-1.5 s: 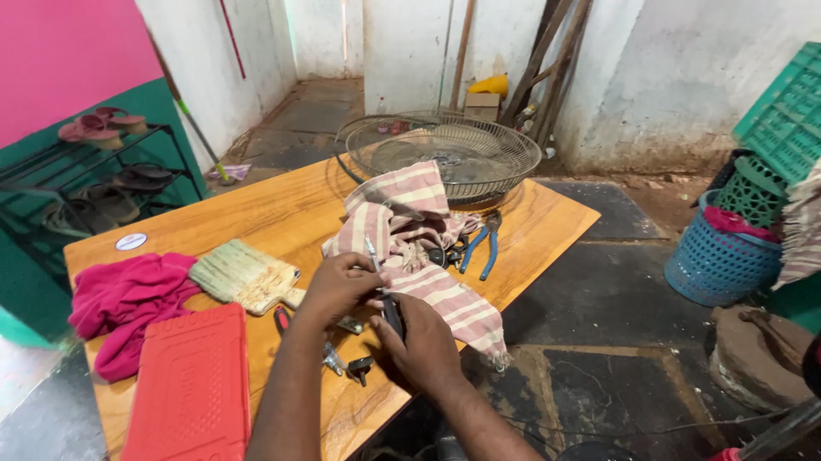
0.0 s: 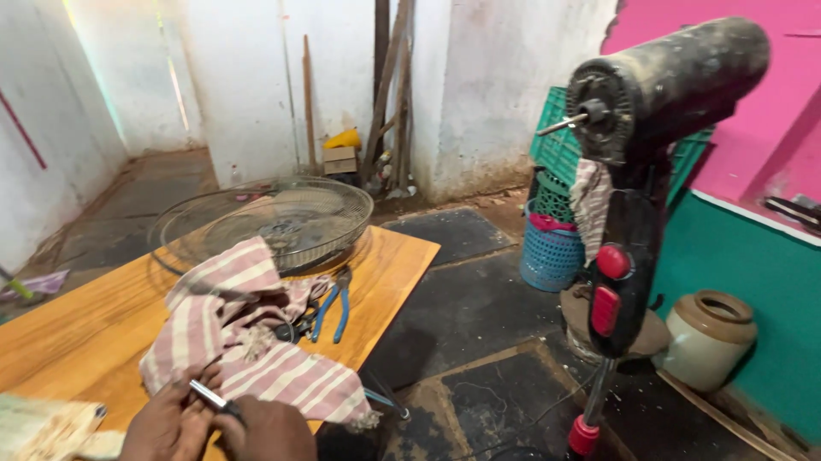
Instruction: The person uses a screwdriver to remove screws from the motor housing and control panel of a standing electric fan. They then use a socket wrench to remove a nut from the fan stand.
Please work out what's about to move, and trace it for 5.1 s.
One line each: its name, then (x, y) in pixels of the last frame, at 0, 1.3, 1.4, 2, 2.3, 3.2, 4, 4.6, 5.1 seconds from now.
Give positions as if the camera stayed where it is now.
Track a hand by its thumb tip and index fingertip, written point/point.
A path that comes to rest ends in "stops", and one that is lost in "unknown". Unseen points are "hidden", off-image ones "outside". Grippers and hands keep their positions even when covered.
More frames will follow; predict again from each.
black-handled screwdriver: (226, 406) (252, 409) (253, 410) (249, 411) (250, 407) (244, 412) (248, 415) (250, 416) (577, 323)
left hand: (181, 369)/(204, 364) outside outside outside (197, 415)/(204, 416) (185, 371)/(197, 362) (202, 374)/(207, 368) (217, 379)/(218, 376) (456, 304)/(439, 279)
right hand: (217, 422)/(245, 417) (236, 421)/(264, 418) (239, 421)/(264, 419) (237, 423)/(261, 424) (239, 421)/(264, 417) (229, 425)/(250, 418) (235, 426)/(255, 423) (247, 420)/(265, 427) (577, 337)/(580, 323)

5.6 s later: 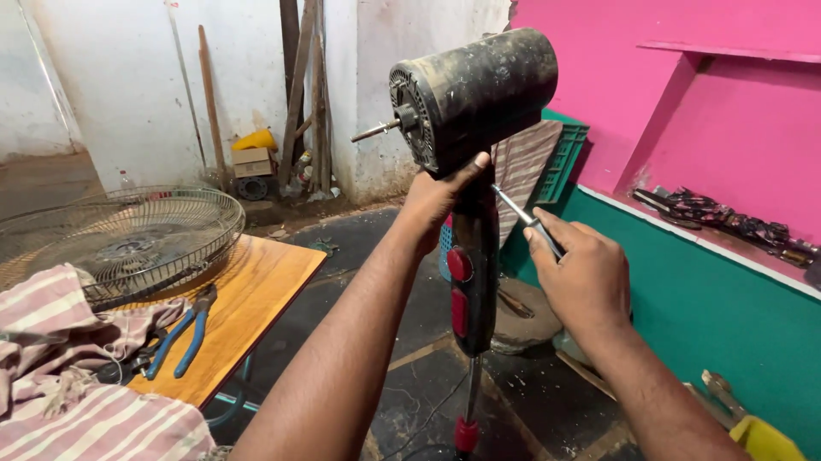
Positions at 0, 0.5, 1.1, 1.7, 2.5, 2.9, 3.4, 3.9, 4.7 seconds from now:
black-handled screwdriver: (536, 227) (534, 202) (527, 185) (525, 193) (520, 193) (523, 191) (535, 178) (527, 187) (515, 186)
left hand: (483, 158)/(480, 163) (486, 165)/(486, 178) stops
right hand: (530, 231)/(537, 209) (535, 204)/(540, 212) (545, 203)/(552, 195) (520, 199)/(551, 212) (546, 199)/(558, 217) (531, 206)/(561, 208) (532, 190)/(571, 191) (531, 193)/(550, 204) (553, 198)/(557, 202)

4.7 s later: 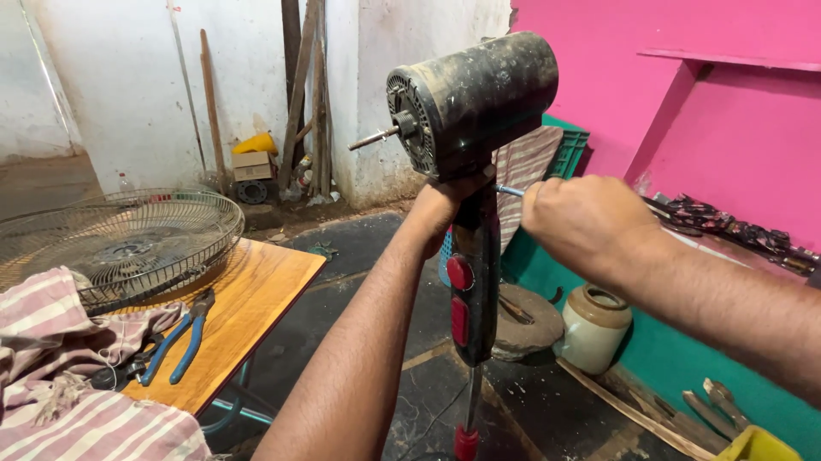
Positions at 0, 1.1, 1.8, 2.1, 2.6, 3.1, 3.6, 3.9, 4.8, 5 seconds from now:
black-handled screwdriver: (521, 193) (556, 30) (574, 42) (633, 81) (593, 259) (565, 243) (558, 245) (553, 238) (551, 217) (551, 226)
black and red standing fan: (475, 196) (473, 188) (479, 191) (481, 192) (497, 206) (493, 206) (491, 206) (497, 206) (492, 196) (487, 196)
left hand: (491, 171)/(490, 182) (489, 176)/(487, 187) (495, 170)/(490, 185) (500, 174)/(497, 187) (517, 184)/(513, 191) (512, 184)/(512, 187) (509, 184)/(510, 187) (513, 181)/(512, 188) (503, 173)/(504, 175) (500, 173)/(503, 179)
right hand: (559, 206)/(563, 210) (537, 46)/(535, 62) (548, 53)/(554, 68) (604, 87)/(611, 109) (585, 272)/(596, 257) (556, 252)/(566, 240) (548, 252)/(561, 236) (547, 257)/(557, 236) (549, 238)/(558, 218) (543, 242)/(555, 215)

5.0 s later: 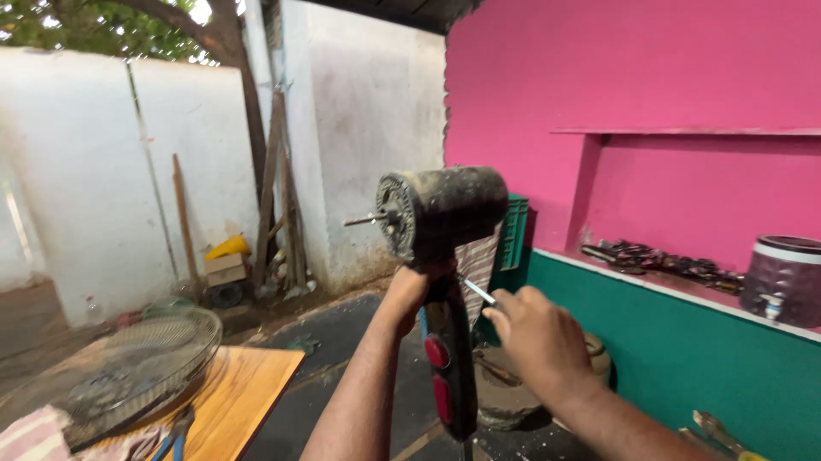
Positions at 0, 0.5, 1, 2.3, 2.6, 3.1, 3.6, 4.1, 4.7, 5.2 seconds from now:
right hand: (488, 316)/(495, 293) (489, 317)/(494, 299) (492, 314)/(495, 295) (508, 315)/(492, 292) (491, 297)/(510, 315) (489, 291)/(531, 315) (510, 298)/(521, 309) (498, 316)/(513, 313) (496, 307)/(508, 311) (503, 296)/(518, 303)

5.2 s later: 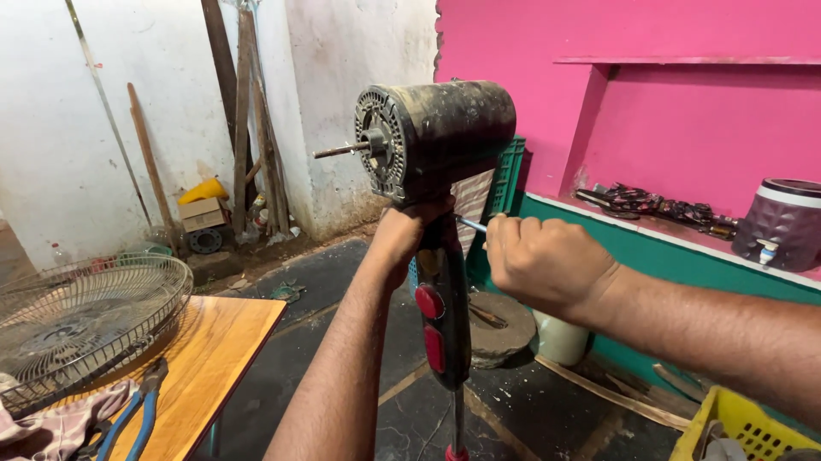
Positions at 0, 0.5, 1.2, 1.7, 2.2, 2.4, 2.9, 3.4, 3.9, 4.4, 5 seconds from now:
black-handled screwdriver: (485, 229) (477, 224) (472, 225) (466, 220) (471, 215) (479, 226) (463, 233) (466, 231) (462, 250) (470, 248) (463, 229)
black and red standing fan: (437, 224) (436, 223) (435, 225) (432, 223) (435, 220) (433, 220) (418, 224) (422, 222) (419, 225) (421, 231) (426, 227)
left hand: (447, 201)/(449, 211) (445, 201)/(447, 208) (445, 201)/(447, 207) (439, 196)/(443, 197) (441, 194)/(445, 199) (442, 197)/(439, 199) (428, 200)/(426, 191) (431, 208)/(418, 209) (423, 207)/(421, 204) (422, 210)/(418, 222) (429, 206)/(428, 204)
right hand: (506, 236)/(523, 244) (500, 230)/(511, 234) (502, 244)/(502, 235) (495, 241)/(497, 244) (470, 228)/(492, 236) (472, 234)/(474, 220) (463, 247)/(471, 235) (465, 246)/(470, 233) (463, 269)/(464, 257) (487, 260)/(481, 254) (476, 251)/(486, 241)

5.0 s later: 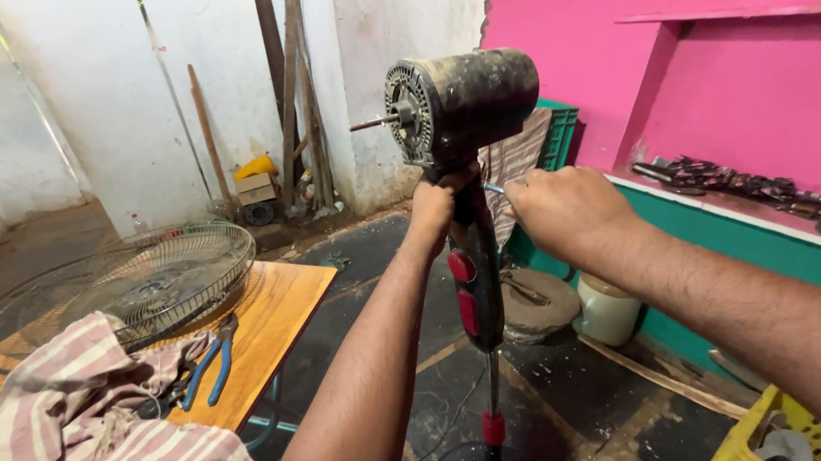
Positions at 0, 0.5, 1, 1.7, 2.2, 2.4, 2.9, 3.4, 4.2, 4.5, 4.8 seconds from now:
black-handled screwdriver: (504, 191) (505, 191) (505, 193) (506, 190) (519, 179) (519, 173) (501, 180) (498, 182) (495, 183) (493, 188) (494, 191)
black and red standing fan: (467, 192) (466, 187) (462, 183) (455, 179) (461, 177) (460, 179) (456, 178) (455, 181) stops
left hand: (471, 171)/(470, 169) (473, 163)/(471, 175) (454, 226)/(441, 187) (429, 170)/(443, 52) (431, 144)/(450, 48) (439, 169)/(446, 57) (437, 170)/(410, 65) (383, 158)/(355, 106) (447, 184)/(412, 189) (453, 165)/(433, 180) (458, 170)/(451, 177)
right hand: (516, 212)/(526, 202) (543, 216)/(517, 183) (539, 217)/(512, 183) (542, 211)/(508, 190) (524, 197)/(518, 179) (510, 188)/(514, 169) (515, 192)/(524, 191) (512, 195)/(525, 196) (530, 206)/(521, 195) (529, 212)/(505, 185) (527, 212)/(506, 184)

